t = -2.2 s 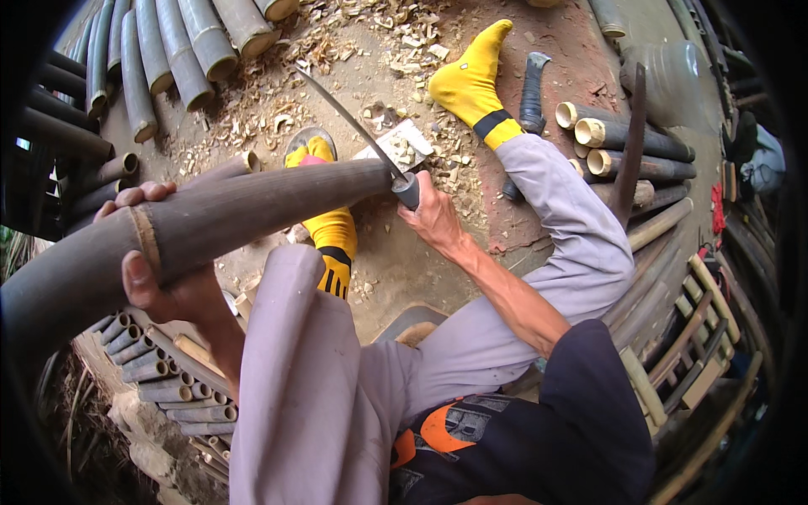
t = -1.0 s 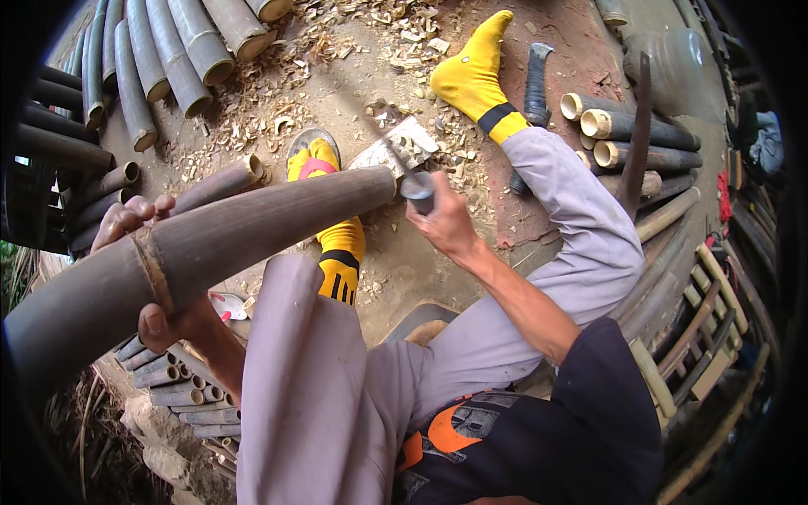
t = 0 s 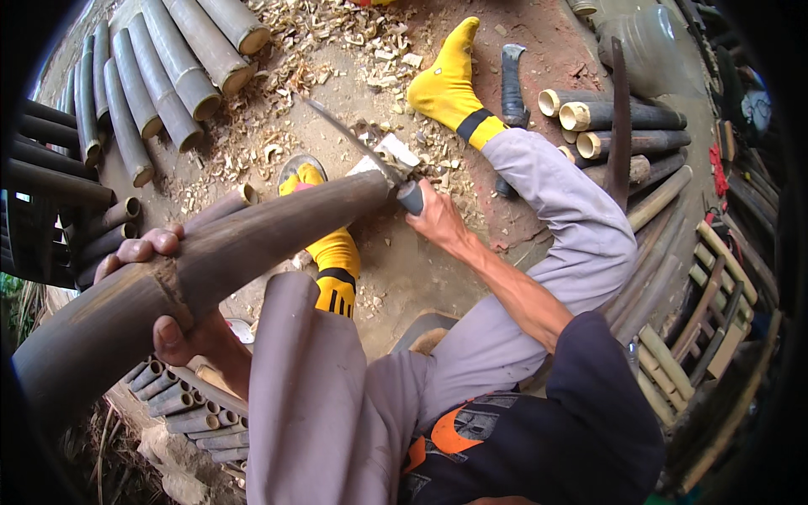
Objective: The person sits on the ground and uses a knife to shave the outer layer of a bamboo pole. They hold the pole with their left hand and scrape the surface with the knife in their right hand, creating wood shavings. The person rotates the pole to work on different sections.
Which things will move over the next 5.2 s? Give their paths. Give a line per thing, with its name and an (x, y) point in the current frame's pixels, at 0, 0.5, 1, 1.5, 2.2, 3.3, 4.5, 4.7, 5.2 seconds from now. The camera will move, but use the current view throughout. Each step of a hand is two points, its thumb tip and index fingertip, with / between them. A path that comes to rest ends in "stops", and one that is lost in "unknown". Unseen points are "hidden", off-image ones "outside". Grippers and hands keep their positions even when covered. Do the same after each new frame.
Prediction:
dark bamboo pole: (221, 259) (206, 245) (210, 252) (214, 261) (214, 259) (211, 271) (212, 271) (211, 273) (211, 288)
long knife with grey handle: (370, 153) (372, 159) (371, 153) (378, 137) (372, 155) (373, 134) (365, 151) (402, 113) (410, 107)
left hand: (163, 336)/(108, 251) (124, 304)/(104, 231) (132, 307)/(102, 250) (141, 339)/(100, 265) (121, 329)/(96, 271) (112, 340)/(91, 282) (117, 360)/(94, 304) (118, 359)/(89, 310) (139, 405)/(85, 328)

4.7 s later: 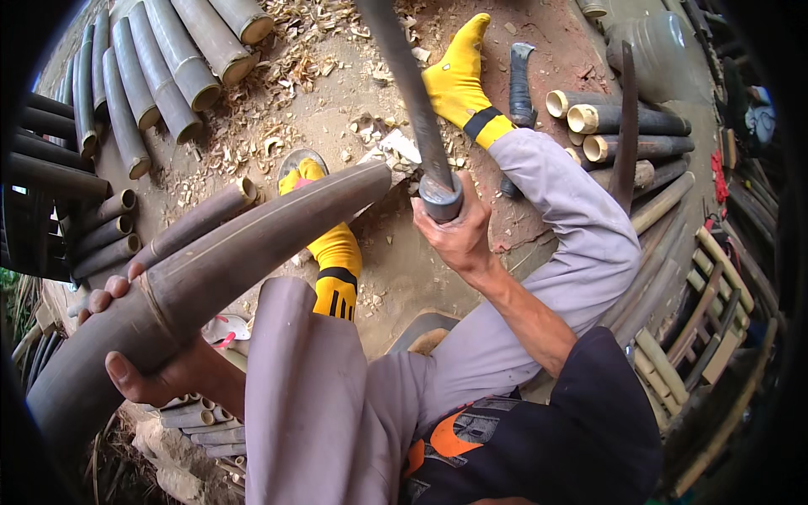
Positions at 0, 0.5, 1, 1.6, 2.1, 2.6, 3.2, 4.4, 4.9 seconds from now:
dark bamboo pole: (212, 266) (212, 283) (217, 269) (226, 245) (182, 244) (175, 187) (297, 260) (294, 259) (297, 238)
long knife with grey handle: (417, 107) (424, 102) (373, 146) (392, 137) (390, 142) (388, 136) (283, 210) (299, 196) (268, 219)
left hand: (112, 357)/(83, 303) (134, 405)/(79, 323) (140, 391)/(82, 288) (125, 335)/(89, 273) (148, 306)/(104, 219) (151, 143)/(171, 134) (265, 240)/(307, 235) (266, 246)/(306, 234) (267, 252)/(309, 247)
right hand: (419, 206)/(435, 182) (420, 203)/(428, 187) (419, 210)/(427, 195) (428, 208)/(438, 185) (418, 213)/(428, 193) (417, 211)/(430, 189) (362, 249)/(357, 222) (348, 211)/(347, 191) (351, 238)/(340, 218)

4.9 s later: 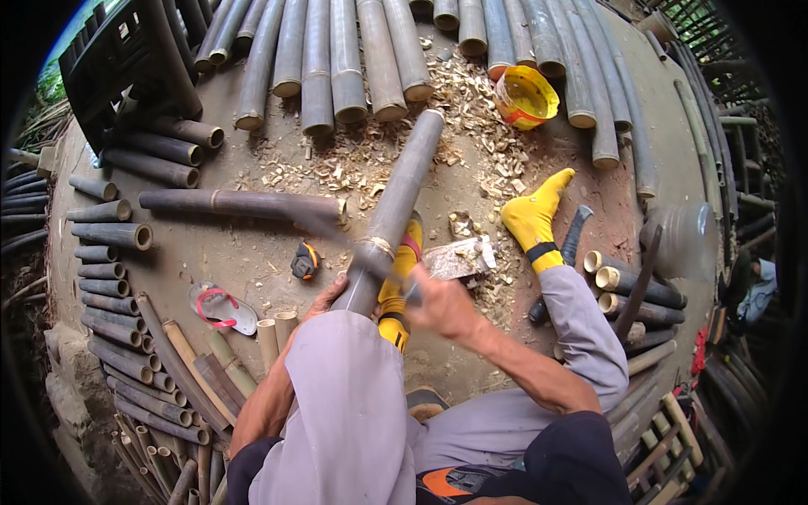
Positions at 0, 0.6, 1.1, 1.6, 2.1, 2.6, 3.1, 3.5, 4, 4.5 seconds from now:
long knife with grey handle: (353, 249) (355, 245) (412, 179) (338, 275) (371, 244) (373, 211) (343, 257) (362, 241) (345, 246) (404, 173)
left hand: (336, 275)/(369, 290) (339, 283)/(366, 286) (357, 271)/(383, 283) (339, 274)/(369, 286) (339, 272)/(372, 287) (343, 278)/(374, 292) (348, 272)/(374, 279) (353, 286)/(368, 284) (389, 267)/(385, 257) (401, 256)/(397, 246)
right hand: (414, 300)/(415, 280) (412, 279)/(417, 261) (436, 250)/(446, 235) (408, 294)/(406, 279) (415, 270)/(419, 255) (422, 268)/(425, 253) (420, 281)/(415, 267) (422, 269)/(421, 253) (411, 282)/(406, 269) (431, 236)/(438, 223)

